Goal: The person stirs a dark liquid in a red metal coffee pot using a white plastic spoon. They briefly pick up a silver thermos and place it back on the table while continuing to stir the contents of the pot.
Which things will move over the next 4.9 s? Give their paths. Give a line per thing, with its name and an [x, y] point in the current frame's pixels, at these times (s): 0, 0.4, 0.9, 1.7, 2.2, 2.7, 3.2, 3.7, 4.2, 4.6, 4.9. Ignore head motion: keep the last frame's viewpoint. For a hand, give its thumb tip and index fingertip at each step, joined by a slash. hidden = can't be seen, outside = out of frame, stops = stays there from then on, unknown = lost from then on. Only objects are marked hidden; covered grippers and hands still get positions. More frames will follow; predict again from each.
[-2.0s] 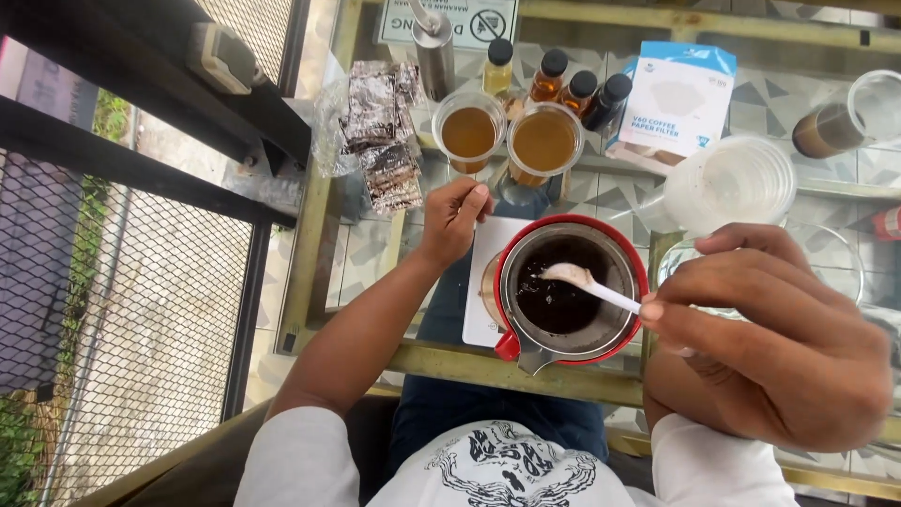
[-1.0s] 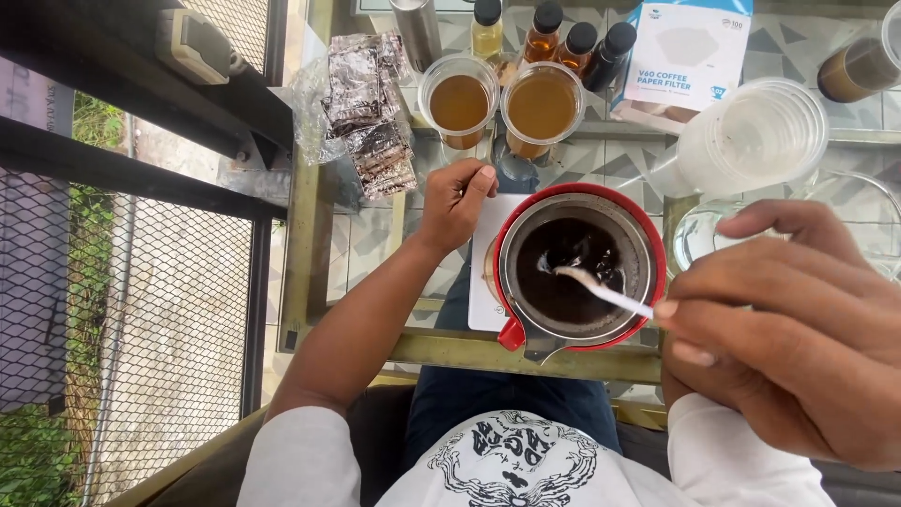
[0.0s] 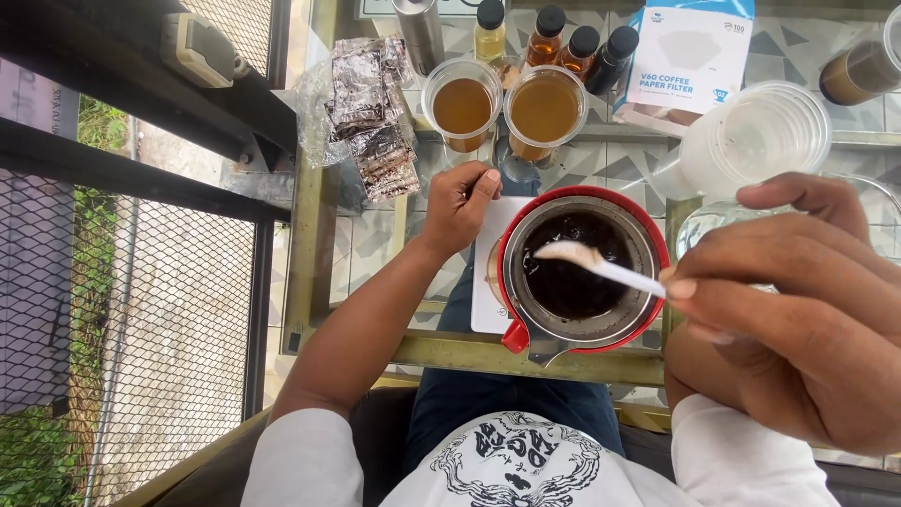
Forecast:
white plastic spoon: [605, 269] [600, 296] [621, 271] [619, 295] [637, 264] [618, 261] [612, 309] [632, 290] [635, 273] [610, 268] [615, 292]
right hand: [707, 314]/[679, 298] [677, 332]/[659, 315] [715, 304]/[692, 286] [712, 336]/[689, 311] [746, 308]/[718, 282] [728, 312]/[698, 292] [722, 348]/[689, 321] [733, 323]/[710, 296] [726, 294]/[709, 273] [707, 308]/[681, 281] [694, 324]/[674, 293]

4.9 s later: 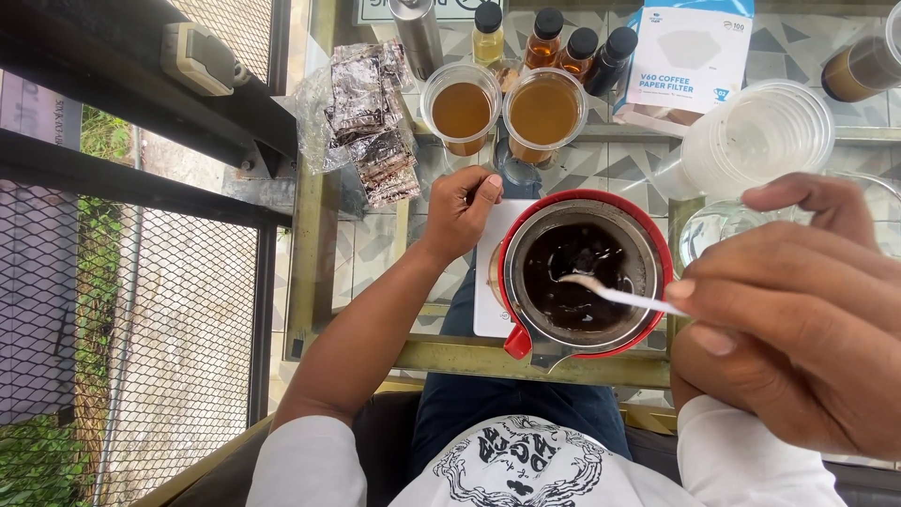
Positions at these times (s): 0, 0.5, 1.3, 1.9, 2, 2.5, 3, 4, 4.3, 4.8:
white plastic spoon: [615, 296] [615, 293] [628, 259] [617, 266] [630, 255] [655, 252] [672, 263] [661, 263] [642, 282] [636, 302]
right hand: [695, 327]/[674, 296] [692, 318]/[671, 292] [720, 292]/[703, 258] [731, 313]/[701, 285] [738, 297]/[714, 264] [792, 309]/[765, 269] [831, 321]/[794, 288] [790, 325]/[755, 305] [768, 333]/[727, 308] [739, 340]/[713, 312]

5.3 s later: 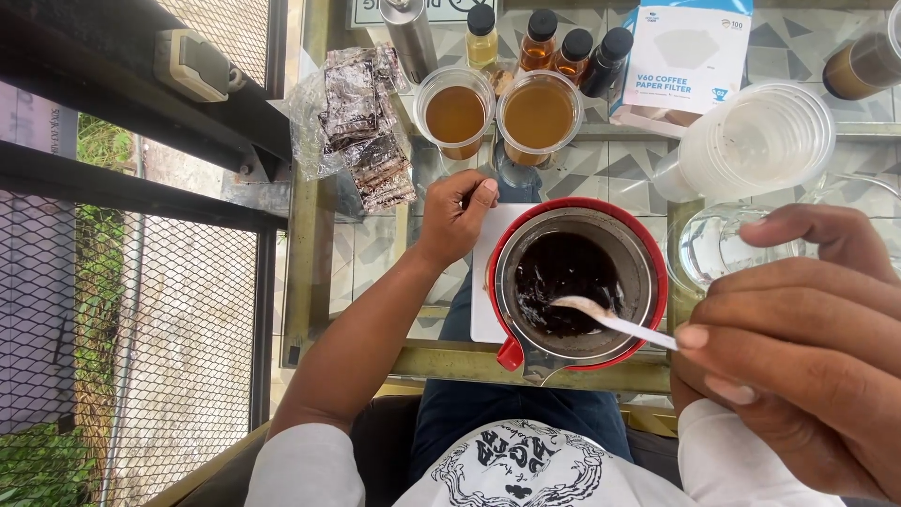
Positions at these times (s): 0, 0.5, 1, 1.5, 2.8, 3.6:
white plastic spoon: [615, 323] [598, 309] [597, 310] [596, 312] [607, 279] [597, 310]
right hand: [704, 375]/[681, 338] [703, 367]/[671, 332] [696, 363]/[666, 321] [688, 365]/[658, 322] [702, 326]/[672, 287] [663, 343]/[638, 297]

